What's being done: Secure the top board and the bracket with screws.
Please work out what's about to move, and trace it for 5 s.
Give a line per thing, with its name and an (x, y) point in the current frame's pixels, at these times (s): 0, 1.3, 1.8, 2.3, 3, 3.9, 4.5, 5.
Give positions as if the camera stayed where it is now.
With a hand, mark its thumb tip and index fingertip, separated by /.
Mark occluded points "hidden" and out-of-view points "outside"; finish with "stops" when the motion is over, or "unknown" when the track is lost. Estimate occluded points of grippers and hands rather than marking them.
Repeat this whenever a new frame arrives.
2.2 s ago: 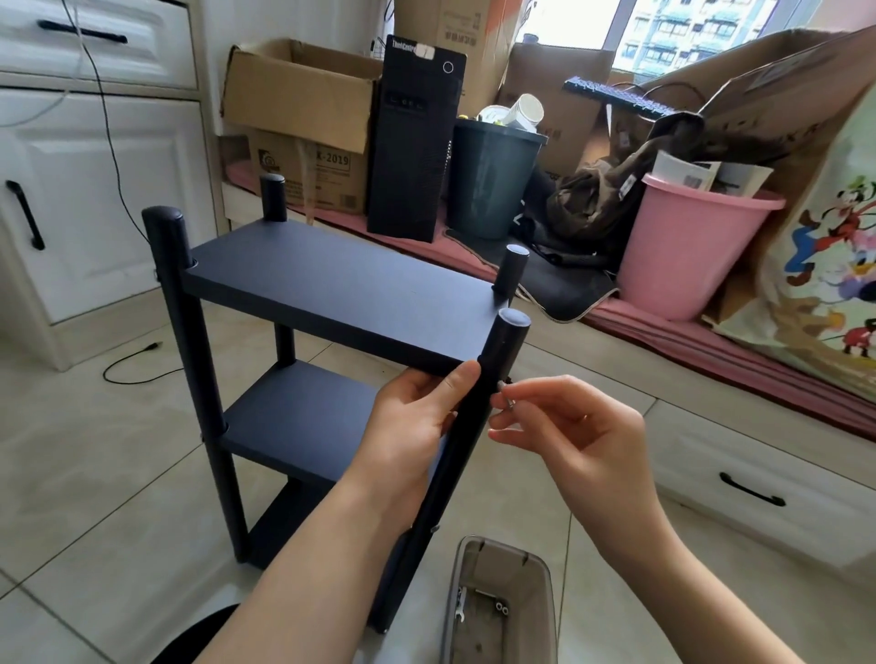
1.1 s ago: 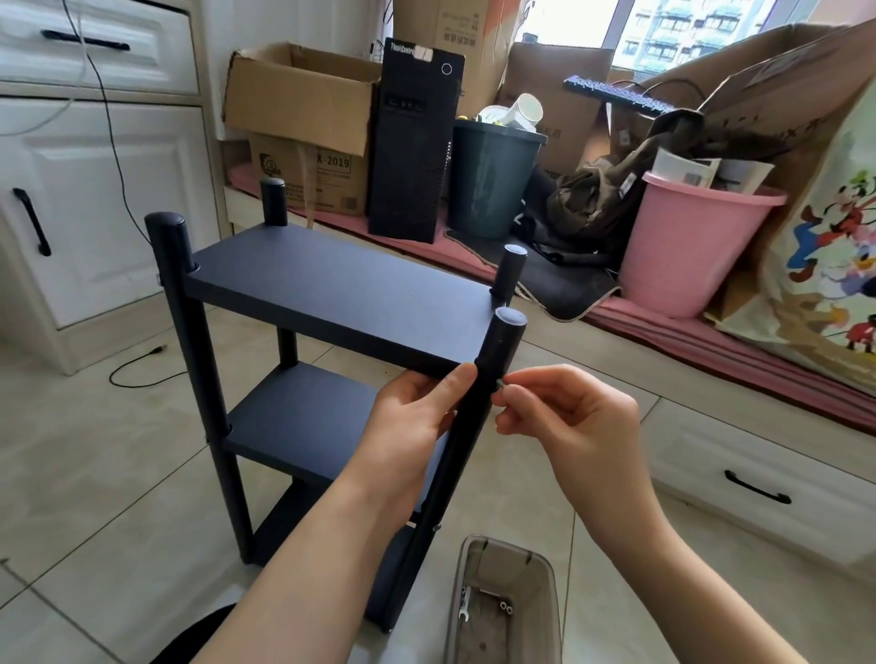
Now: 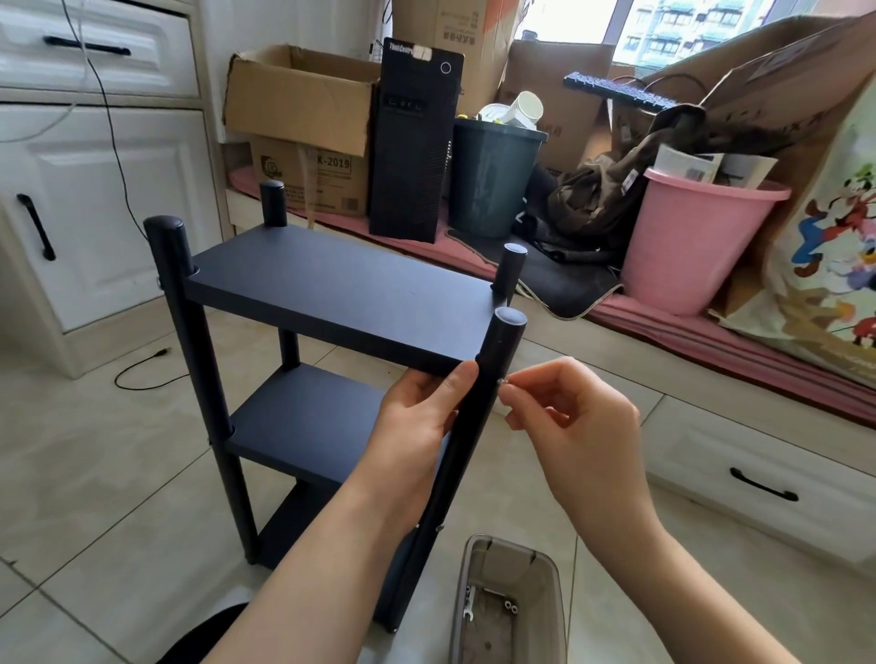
black three-tier shelf rack: (339, 415) (341, 416) (340, 416) (345, 419) (363, 416) (408, 422) (431, 418) (447, 421)
left hand: (470, 360)/(483, 358) (472, 361)/(485, 350) (475, 363)/(479, 350) (519, 403)/(496, 360) (517, 394)/(395, 353) (499, 377)/(470, 334) (507, 372)/(481, 341) (505, 369)/(483, 341)
right hand: (502, 391)/(507, 392) (506, 384)/(504, 393) (498, 389)/(506, 394) (524, 367)/(522, 370) (553, 325)/(494, 323) (536, 436)/(514, 448) (487, 590)/(486, 598) (490, 586)/(476, 600)

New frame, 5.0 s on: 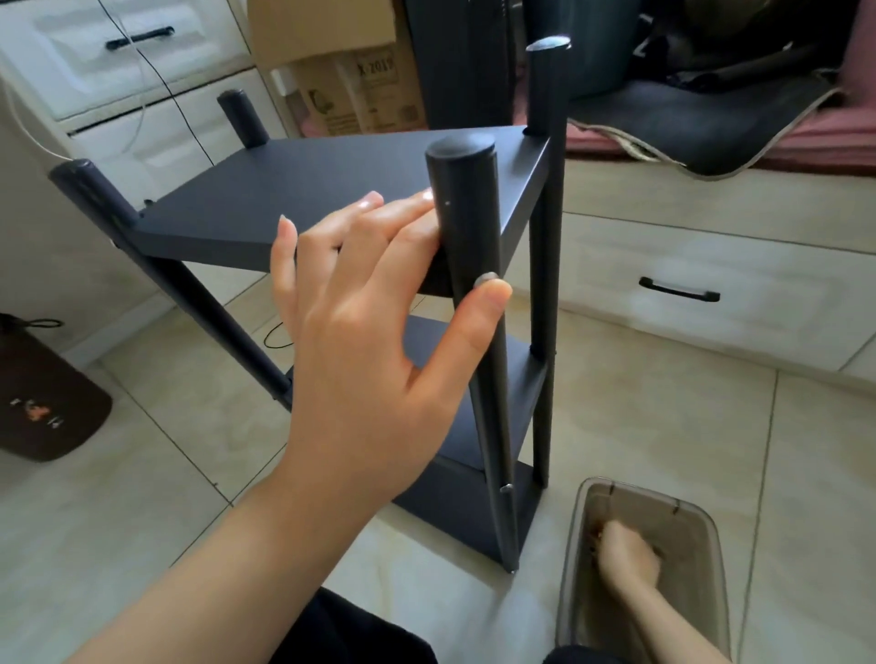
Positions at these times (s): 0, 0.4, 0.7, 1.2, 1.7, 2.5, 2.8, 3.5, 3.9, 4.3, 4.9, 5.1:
black three-tier shelf rack: (404, 363) (399, 374) (396, 376) (388, 383) (344, 414) (357, 381) (346, 361) (195, 347) (278, 371) (369, 412) (382, 420) (384, 417)
small silver screw: (486, 279) (488, 281) (490, 279) (492, 281) (497, 284) hidden hidden hidden hidden hidden (266, 472) (266, 475)
small silver nut: hidden hidden hidden (602, 541) (592, 453) hidden hidden hidden hidden hidden hidden hidden
left hand: (482, 264)/(468, 225) (482, 269)/(465, 222) (484, 268)/(464, 225) (487, 273)/(466, 228) (500, 279)/(461, 250) (519, 273)/(485, 161) (482, 219)/(440, 114) (98, 134)/(9, 79) (155, 320)/(111, 305) (244, 451)/(230, 442) (269, 479)/(249, 455) (274, 481)/(263, 423)
right hand: (621, 538)/(605, 551) (610, 535)/(602, 544) (607, 541)/(607, 549) (607, 545)/(616, 548) (598, 459)/(599, 448) (536, 311)/(507, 336) (516, 261)/(492, 289) (203, 146)/(208, 172) (215, 276)/(254, 277) (294, 392)/(314, 389) (299, 400)/(306, 412) (289, 397)/(289, 413)

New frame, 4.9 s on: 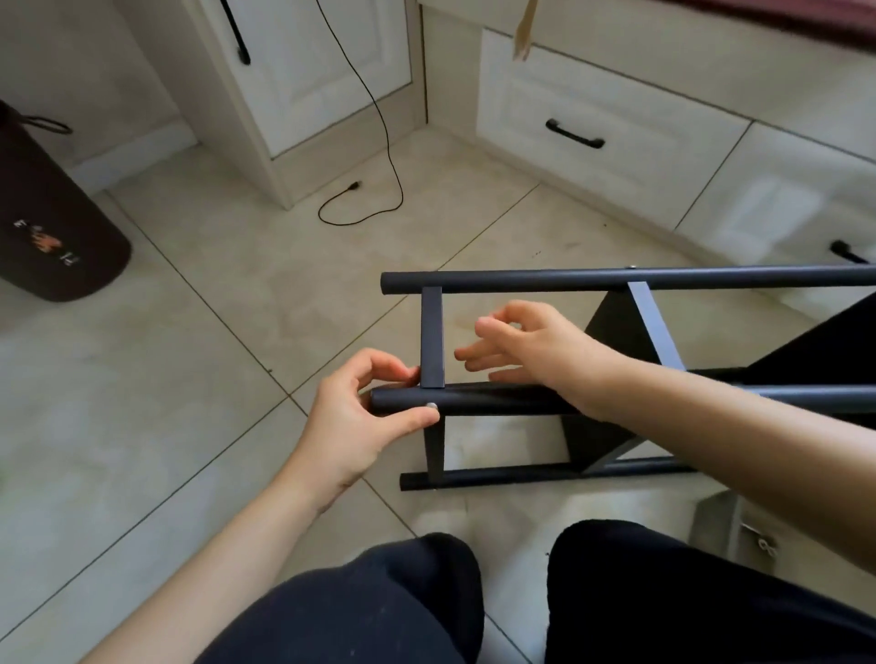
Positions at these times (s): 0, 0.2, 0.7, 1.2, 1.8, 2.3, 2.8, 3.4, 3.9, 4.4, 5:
black three-tier shelf rack: (619, 376) (616, 371) (618, 347) (607, 347) (606, 349) (604, 348) (606, 347) (606, 347) (605, 347) (605, 343) (606, 339)
left hand: (435, 415)/(409, 379) (438, 416)/(430, 340) (438, 412)/(444, 302) (434, 416)/(436, 322) (437, 415)/(442, 328) (436, 417)/(443, 328) (436, 416)/(443, 328) (436, 416)/(441, 327) (434, 417)/(441, 329) (436, 415)/(445, 325) (436, 410)/(445, 322)
right hand: (475, 318)/(472, 333) (453, 310)/(444, 329) (450, 327)/(448, 347) (437, 385)/(434, 386) (440, 391)/(443, 395) (440, 392)/(439, 399) (433, 390)/(442, 396) (431, 395)/(448, 397) (424, 395)/(438, 398) (427, 391)/(446, 393) (434, 389)/(447, 394)

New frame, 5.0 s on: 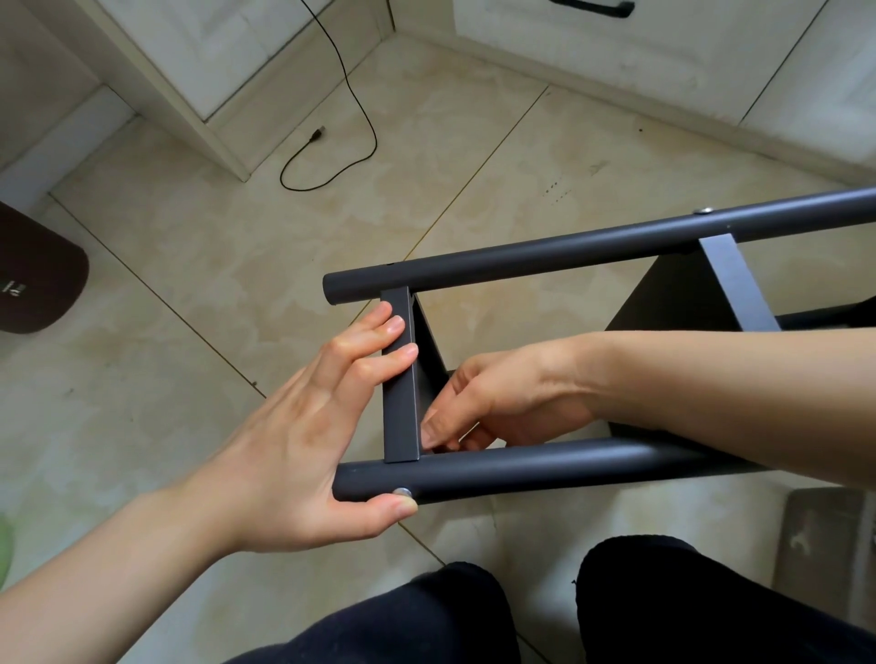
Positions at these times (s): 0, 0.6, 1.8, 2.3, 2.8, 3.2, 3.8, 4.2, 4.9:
black three-tier shelf rack: (673, 359) (674, 358) (676, 359) (678, 370) (678, 365) (694, 364) (731, 416) (721, 417) (713, 321)
left hand: (415, 497)/(416, 350) (416, 491)/(419, 349) (414, 491)/(415, 347) (415, 506)/(415, 360) (414, 496)/(414, 351) (412, 492)/(419, 342) (419, 509)/(393, 409) (423, 399)/(420, 395) (365, 224)/(351, 247)
right hand: (416, 448)/(433, 458) (411, 442)/(437, 453) (411, 443)/(408, 461) (413, 452)/(415, 466) (411, 442)/(418, 470) (422, 425)/(437, 455) (557, 456)/(579, 451) (649, 450)/(629, 405) (736, 313)/(650, 269)

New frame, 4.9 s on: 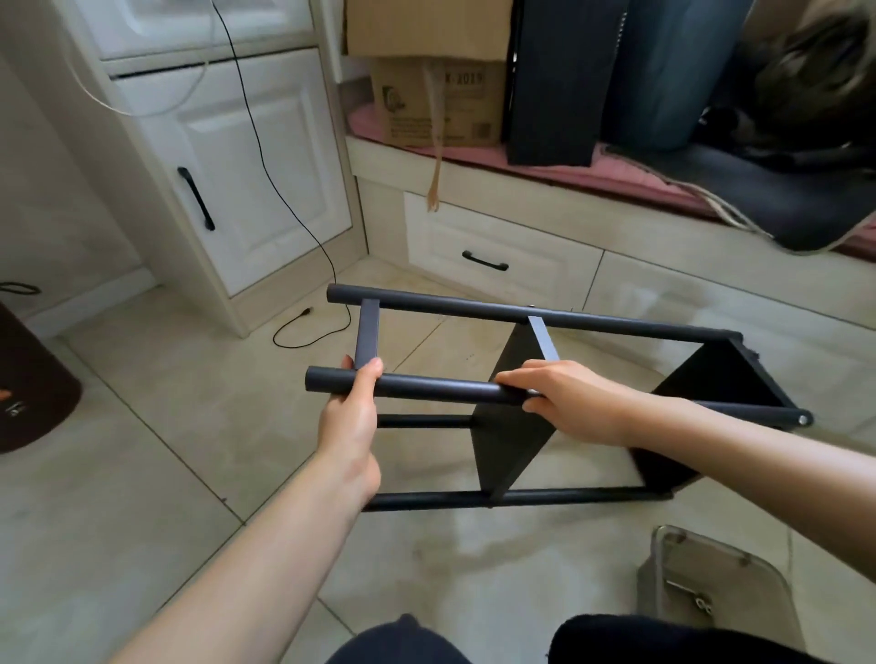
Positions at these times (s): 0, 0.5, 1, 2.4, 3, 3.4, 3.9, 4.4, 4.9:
black three-tier shelf rack: (517, 404) (457, 312) (516, 340) (536, 430) (559, 426) (566, 440) (561, 429) (562, 418) (578, 416)
small silver screw: hidden hidden (505, 209) hidden (385, 303) hidden hidden hidden hidden
left hand: (373, 356)/(356, 370) (362, 166)/(303, 133) (548, 178)/(539, 114) (680, 366)/(712, 232) (586, 357)/(652, 283) (594, 320)/(573, 332) (579, 284)/(575, 275) (591, 288)/(589, 271) (629, 280)/(668, 293)
right hand: (525, 400)/(494, 383) (499, 332)/(474, 290) (506, 409)/(515, 364) (632, 370)/(618, 357) (606, 442)/(631, 422) (608, 446)/(626, 432) (603, 441)/(610, 418) (605, 427)/(617, 410) (637, 418)/(632, 389)

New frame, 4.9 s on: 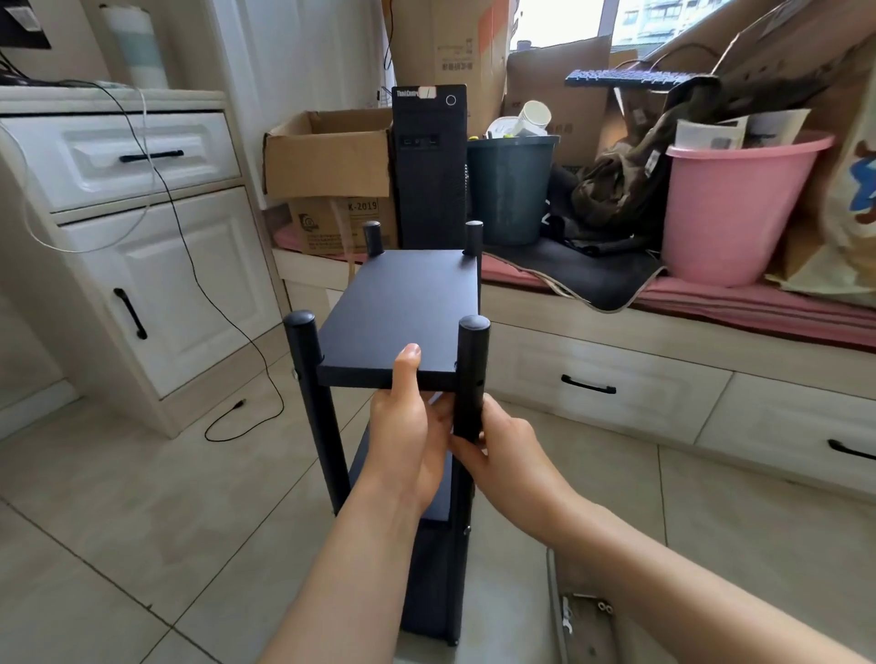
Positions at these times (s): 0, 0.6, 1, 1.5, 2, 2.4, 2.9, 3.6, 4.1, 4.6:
black three-tier shelf rack: (411, 435) (454, 442) (463, 443) (442, 452) (443, 455) (442, 449) (473, 431) (484, 430) (484, 431) (499, 435)
small silver screw: hidden hidden hidden (304, 393) (302, 396) (319, 395) (382, 380) (381, 376) stops
left hand: (419, 350)/(449, 354) (446, 352)/(467, 353) (450, 372)/(460, 368) (457, 375)/(461, 381) (462, 382)/(471, 362) (472, 369)/(475, 355) (511, 344)/(518, 326) (510, 345)/(512, 349) (515, 348)/(521, 352) (508, 339)/(545, 364)
right hand: (452, 433)/(448, 415) (557, 411)/(548, 410) (535, 280)/(530, 293) (521, 238)/(491, 263) (526, 243)/(503, 265) (527, 238)/(502, 263) (539, 401)/(520, 390) (554, 422)/(536, 415) (553, 423)/(538, 421) (603, 476)/(597, 480)

